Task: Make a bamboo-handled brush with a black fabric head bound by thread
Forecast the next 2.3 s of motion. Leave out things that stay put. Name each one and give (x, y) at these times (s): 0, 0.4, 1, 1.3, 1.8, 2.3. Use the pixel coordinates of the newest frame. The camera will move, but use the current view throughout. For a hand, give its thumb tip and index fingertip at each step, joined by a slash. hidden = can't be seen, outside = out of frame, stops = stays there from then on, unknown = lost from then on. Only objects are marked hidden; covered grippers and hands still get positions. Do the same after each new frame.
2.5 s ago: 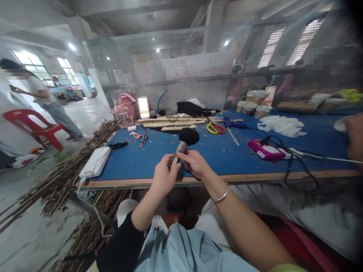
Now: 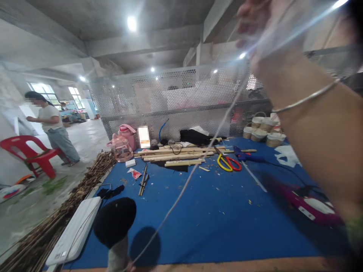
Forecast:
bamboo-handled brush with black fabric head: hidden (174, 177) (184, 172) (183, 174) (189, 177) (190, 176)
grey binding thread: (196, 168) (209, 221) (208, 220) stops
right hand: outside (194, 182)/(183, 173) (191, 174)/(202, 188) (188, 179)/(199, 192) (188, 182)/(189, 187) (186, 181)/(186, 184)

